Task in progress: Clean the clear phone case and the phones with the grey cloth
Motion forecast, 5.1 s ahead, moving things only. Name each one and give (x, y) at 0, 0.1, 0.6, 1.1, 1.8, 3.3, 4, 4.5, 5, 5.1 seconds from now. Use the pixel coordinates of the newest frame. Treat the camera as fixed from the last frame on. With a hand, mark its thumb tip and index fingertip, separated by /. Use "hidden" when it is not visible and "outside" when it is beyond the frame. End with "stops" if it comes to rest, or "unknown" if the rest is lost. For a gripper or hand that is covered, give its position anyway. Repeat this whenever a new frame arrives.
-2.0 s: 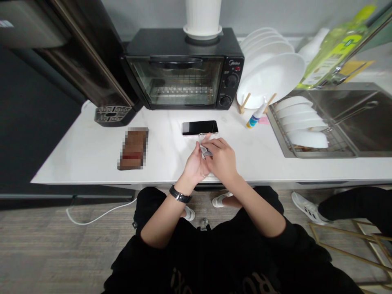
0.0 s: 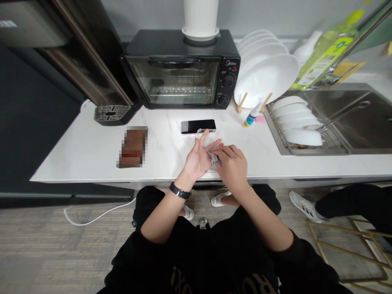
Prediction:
grey cloth: (215, 158) (214, 152) (201, 140) (211, 167) (227, 150) (225, 140) (201, 160) (222, 143) (231, 137) (230, 138)
left hand: (198, 138)/(208, 130) (198, 138)/(208, 130) (199, 141)/(207, 134) (202, 136)/(213, 135) (203, 155)/(207, 144) (206, 150)/(210, 144) (201, 155)/(208, 154) (205, 151)/(209, 145) stops
right hand: (221, 158)/(212, 154) (220, 152)/(211, 148) (205, 138)/(197, 136) (211, 167)/(204, 164) (221, 148)/(222, 148) (221, 138)/(216, 136) (204, 158)/(190, 155) (219, 142)/(213, 139) (226, 135)/(222, 134) (225, 136)/(222, 134)

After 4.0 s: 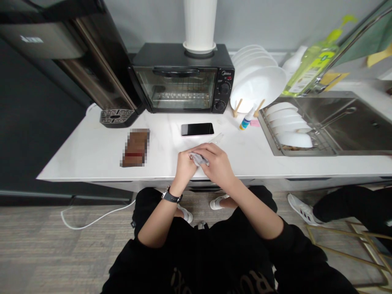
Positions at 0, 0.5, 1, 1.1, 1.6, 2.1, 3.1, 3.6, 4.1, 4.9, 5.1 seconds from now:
grey cloth: (199, 159) (219, 144) (227, 138) (226, 139) (198, 161) (221, 144) (198, 161) (226, 139) (214, 148) (227, 142) (227, 139)
left hand: (199, 156)/(206, 154) (203, 151)/(207, 146) (203, 151)/(207, 145) (203, 151)/(207, 145) (199, 158)/(208, 149) (203, 151)/(207, 145) stops
right hand: (202, 157)/(190, 154) (216, 143)/(211, 140) (222, 137)/(219, 136) (221, 137)/(218, 136) (202, 161)/(190, 156) (216, 142)/(212, 139) (201, 161)/(188, 156) (221, 137)/(218, 135) (212, 147)/(206, 143) (221, 139)/(218, 137) (222, 137)/(219, 135)

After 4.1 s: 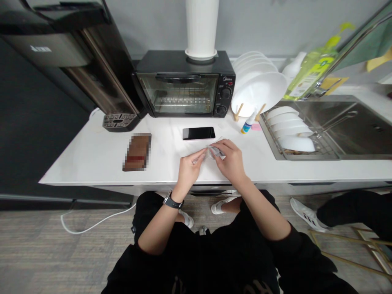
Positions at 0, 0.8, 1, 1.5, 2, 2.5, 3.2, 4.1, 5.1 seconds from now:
grey cloth: (216, 152) (229, 146) (229, 143) (230, 140) (218, 150) (202, 165) (233, 141) (206, 163) (205, 163)
right hand: (214, 151)/(207, 147) (223, 143)/(220, 141) (224, 141)/(221, 139) (224, 137)/(222, 137) (213, 149)/(209, 149) (206, 165)/(194, 161) (227, 139)/(226, 141) (207, 163)/(196, 159) (207, 159)/(199, 155)

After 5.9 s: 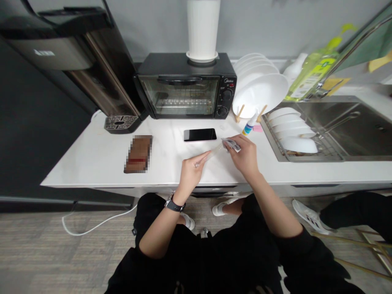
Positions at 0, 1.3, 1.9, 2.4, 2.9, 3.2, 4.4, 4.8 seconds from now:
clear phone case: (210, 154) (210, 154) (210, 154) (212, 151) (211, 153) (211, 153) (212, 154) (198, 148)
grey cloth: (232, 145) (223, 154) (223, 151) (203, 170) (230, 148) (230, 146) (245, 143) (242, 144)
left hand: (207, 159)/(211, 152) (206, 159)/(211, 153) (207, 158)/(211, 151) (203, 164)/(211, 152) (206, 159)/(212, 152) (206, 159)/(211, 152) (206, 159)/(211, 154) (197, 151)/(186, 146)
right hand: (226, 143)/(223, 142) (218, 151)/(214, 149) (219, 148)/(216, 148) (203, 168)/(193, 164) (223, 145)/(221, 145) (224, 143)/(222, 144) (238, 139)/(238, 141) (236, 139)/(236, 142)

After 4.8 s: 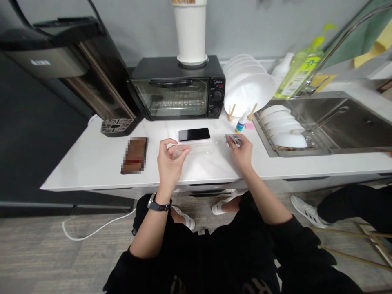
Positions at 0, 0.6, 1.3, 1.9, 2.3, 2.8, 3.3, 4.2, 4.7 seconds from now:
clear phone case: (190, 147) (201, 150) (207, 155) (206, 155) (205, 155) (206, 155) (205, 154) stops
grey cloth: (233, 141) (232, 144) (229, 159) (224, 161) (219, 163) (223, 161) (225, 159) (228, 158) (216, 166)
left hand: (189, 150)/(179, 145) (210, 151)/(212, 149) (210, 155)/(216, 150) (209, 155)/(217, 151) (208, 154)/(216, 150) (209, 155)/(216, 151) (209, 155)/(216, 151) (208, 155)/(217, 151) (203, 155)/(215, 150)
right hand: (228, 137)/(228, 140) (225, 140)/(226, 142) (223, 155)/(222, 155) (217, 159)/(216, 157) (213, 161)/(212, 159) (216, 159)/(215, 158) (218, 156)/(218, 157) (222, 154)/(222, 155) (209, 164)/(208, 163)

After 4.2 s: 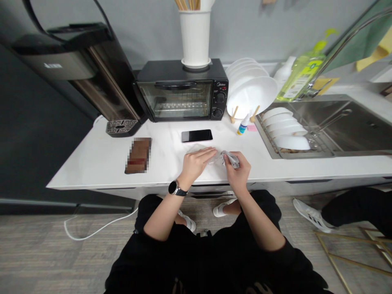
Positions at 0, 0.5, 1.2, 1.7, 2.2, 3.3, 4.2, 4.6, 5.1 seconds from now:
grey cloth: (231, 159) (219, 166) (229, 156) (232, 152) (215, 164) (217, 163) (224, 161) (224, 161) (230, 155)
right hand: (225, 155)/(224, 156) (212, 164)/(211, 163) (221, 151)/(222, 154) (224, 147)/(226, 148) (207, 162)/(206, 161) (210, 160)/(210, 161) (218, 159)/(217, 159) (217, 159)/(218, 158) (225, 151)/(226, 154)

